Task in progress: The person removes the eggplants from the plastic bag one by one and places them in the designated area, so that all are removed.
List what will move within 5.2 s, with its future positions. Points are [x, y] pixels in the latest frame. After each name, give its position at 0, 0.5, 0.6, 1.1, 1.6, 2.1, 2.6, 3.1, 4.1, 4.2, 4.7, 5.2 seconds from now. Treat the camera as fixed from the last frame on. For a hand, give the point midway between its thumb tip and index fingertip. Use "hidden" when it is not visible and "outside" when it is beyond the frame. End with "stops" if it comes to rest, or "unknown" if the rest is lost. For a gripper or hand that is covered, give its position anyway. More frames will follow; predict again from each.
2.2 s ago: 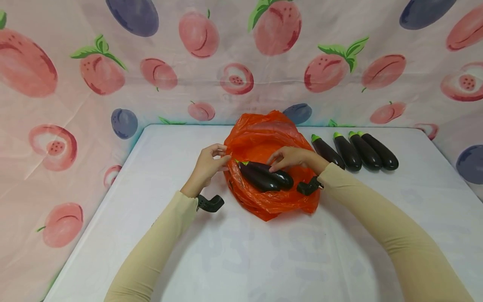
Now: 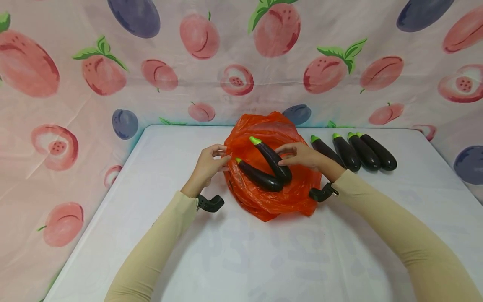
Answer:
dark purple eggplant: [274, 161] [275, 156] [276, 155] [282, 154] [292, 151] [304, 148] [323, 146] [340, 144] [368, 150] [371, 153] [380, 167] [386, 179]
right hand: [278, 158] [280, 155] [281, 154] [287, 152] [296, 150] [308, 147] [327, 145] [345, 144] [375, 151] [378, 153] [387, 166] [392, 176]

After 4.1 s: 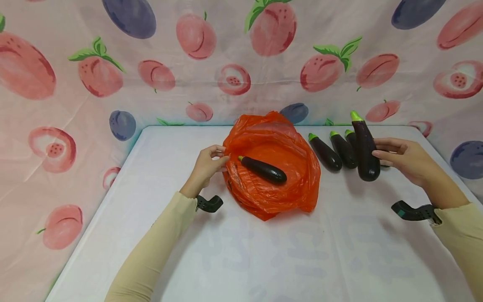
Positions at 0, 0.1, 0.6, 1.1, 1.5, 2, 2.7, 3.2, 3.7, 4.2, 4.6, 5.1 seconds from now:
dark purple eggplant: [365, 148] [368, 150] [377, 165] [383, 176] [382, 180] [382, 186] [382, 191] [381, 192] [381, 192] stops
right hand: [372, 148] [375, 150] [384, 163] [388, 173] [386, 178] [387, 183] [387, 186] [384, 186] [383, 185] [385, 182] [384, 177] [379, 168]

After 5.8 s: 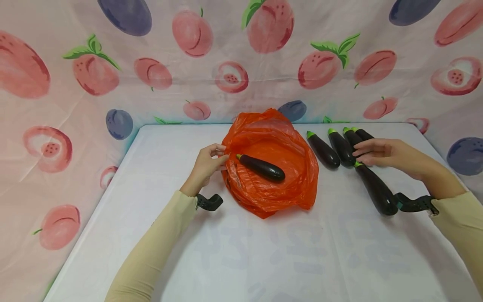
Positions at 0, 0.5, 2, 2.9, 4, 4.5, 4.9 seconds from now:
right hand: [359, 155] [340, 153] [293, 154] [276, 158] [268, 163] stops

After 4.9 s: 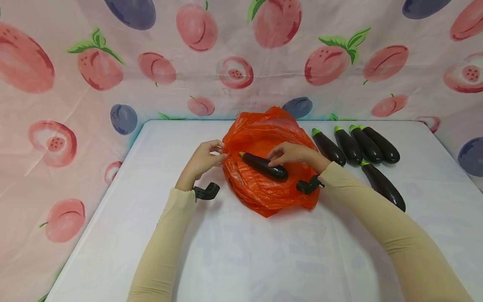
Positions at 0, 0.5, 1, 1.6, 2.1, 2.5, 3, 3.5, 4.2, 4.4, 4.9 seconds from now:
dark purple eggplant: [266, 166] [265, 166] [266, 166] [267, 158] [269, 151] [272, 148] [283, 146] [301, 145] [332, 148] [345, 148] [376, 150]
right hand: [269, 163] [269, 164] [270, 163] [273, 157] [274, 153] [279, 152] [289, 150] [308, 150] [339, 152] [353, 153] [384, 155]

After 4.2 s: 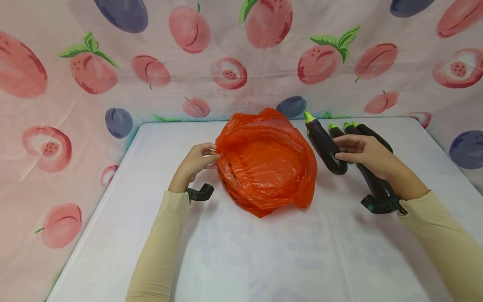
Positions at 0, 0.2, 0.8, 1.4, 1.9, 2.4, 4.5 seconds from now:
dark purple eggplant: [326, 146] [339, 146] [368, 146] [393, 151] [405, 158] [409, 169] [401, 187]
right hand: [333, 150] [346, 150] [376, 151] [397, 153] [409, 156] [412, 168] [407, 183]

